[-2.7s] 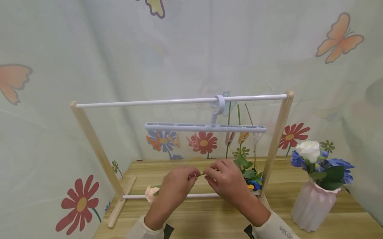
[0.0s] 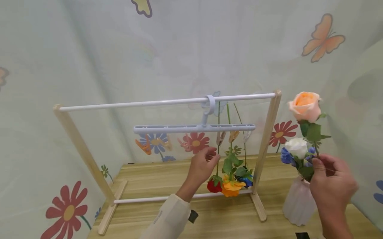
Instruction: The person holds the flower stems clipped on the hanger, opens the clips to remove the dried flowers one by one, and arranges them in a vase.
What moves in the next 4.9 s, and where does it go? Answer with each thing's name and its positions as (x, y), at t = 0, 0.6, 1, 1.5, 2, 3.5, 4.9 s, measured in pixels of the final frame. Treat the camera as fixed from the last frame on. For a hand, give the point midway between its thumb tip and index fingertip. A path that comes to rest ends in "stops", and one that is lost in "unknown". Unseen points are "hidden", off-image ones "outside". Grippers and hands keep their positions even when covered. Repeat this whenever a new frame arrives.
peach rose: (307, 112) (315, 118) (325, 127) (327, 161) stops
red rose: (214, 184) (215, 185) (215, 188) (214, 190) (214, 192) (216, 197) (212, 200)
left hand: (214, 151) (216, 152) (217, 154) (215, 154) (216, 155) (219, 157) (217, 160)
right hand: (309, 155) (320, 157) (318, 167) (332, 163) (296, 155) (218, 141) (215, 139)

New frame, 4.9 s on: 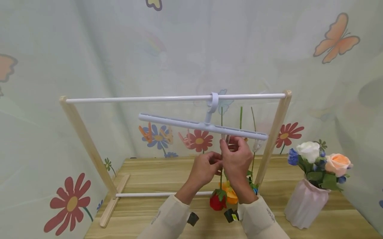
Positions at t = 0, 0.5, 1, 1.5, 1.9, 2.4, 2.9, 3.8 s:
red rose: (218, 199) (213, 203) (207, 209) (203, 215) (194, 220) (178, 217) (168, 191) (165, 177)
left hand: (221, 159) (218, 164) (216, 171) (215, 176) (209, 184) (201, 189) (206, 179) (204, 175)
right hand: (221, 138) (222, 137) (222, 137) (225, 137) (230, 137) (234, 139) (225, 154) (208, 173)

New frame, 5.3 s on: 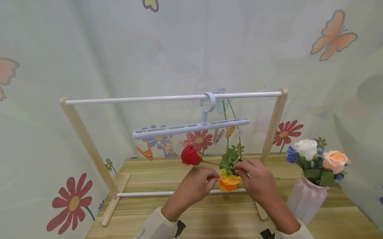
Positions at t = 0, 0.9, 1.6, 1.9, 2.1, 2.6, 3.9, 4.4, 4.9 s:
red rose: (192, 156) (295, 114) (342, 104) (348, 109) (349, 112) (320, 146) (317, 157) stops
large orange rose: (229, 179) (229, 179) (229, 179) (234, 183) (238, 181) (232, 185) (229, 198) (229, 200) (230, 203)
pale blue clip hanger: (196, 127) (196, 127) (196, 127) (196, 127) (196, 127) (196, 127) (196, 127) (204, 123) (202, 125)
yellow clip: (230, 131) (230, 131) (230, 131) (230, 131) (230, 131) (230, 131) (230, 131) (237, 140) (239, 140)
left hand: (215, 177) (220, 146) (224, 137) (228, 143) (229, 143) (231, 146) (230, 151) (232, 153) (233, 153)
right hand: (230, 169) (293, 153) (315, 147) (315, 150) (316, 153) (321, 153) (261, 148) (238, 142) (236, 138)

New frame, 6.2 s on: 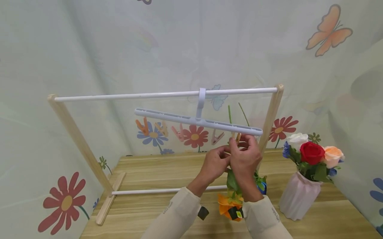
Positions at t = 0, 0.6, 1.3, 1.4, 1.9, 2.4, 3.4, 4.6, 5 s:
large orange rose: (230, 202) (229, 204) (215, 206) (211, 209) (194, 214) (177, 220) (158, 197) (160, 184) (165, 170)
left hand: (231, 153) (230, 153) (219, 160) (218, 162) (208, 171) (200, 180) (204, 176) (208, 177) (214, 172)
right hand: (232, 135) (230, 136) (233, 135) (233, 135) (234, 134) (235, 134) (214, 162) (214, 179) (219, 176)

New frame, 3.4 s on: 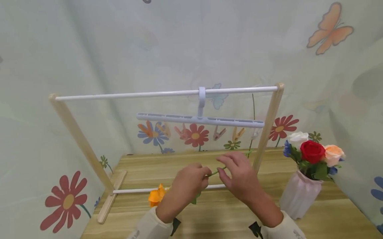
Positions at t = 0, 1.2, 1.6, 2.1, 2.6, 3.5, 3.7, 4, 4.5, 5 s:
large orange rose: (159, 196) (162, 183) (166, 169) (201, 145) (321, 101) (378, 113) (369, 114) (364, 117) (361, 131) (366, 144)
left hand: (204, 175) (209, 176) (215, 171) (227, 181) (226, 164) (237, 148) (239, 146) (241, 147) (244, 150) (246, 152)
right hand: (215, 161) (215, 178) (219, 175) (238, 169) (289, 155) (319, 154) (318, 156) (316, 160) (315, 163) (333, 153)

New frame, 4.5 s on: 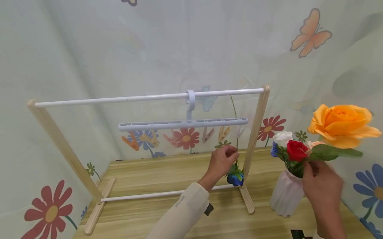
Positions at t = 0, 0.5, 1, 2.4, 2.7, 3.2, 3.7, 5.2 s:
large orange rose: (342, 129) (347, 141) hidden (312, 154) stops
dark blue rose: (236, 177) (237, 178) (237, 181) (228, 188) (227, 189) (226, 188) (226, 188) (185, 203)
left hand: (234, 151) (236, 153) (237, 155) (233, 158) (233, 158) (235, 160) (235, 159) (204, 176)
right hand: (302, 161) (317, 151) unknown

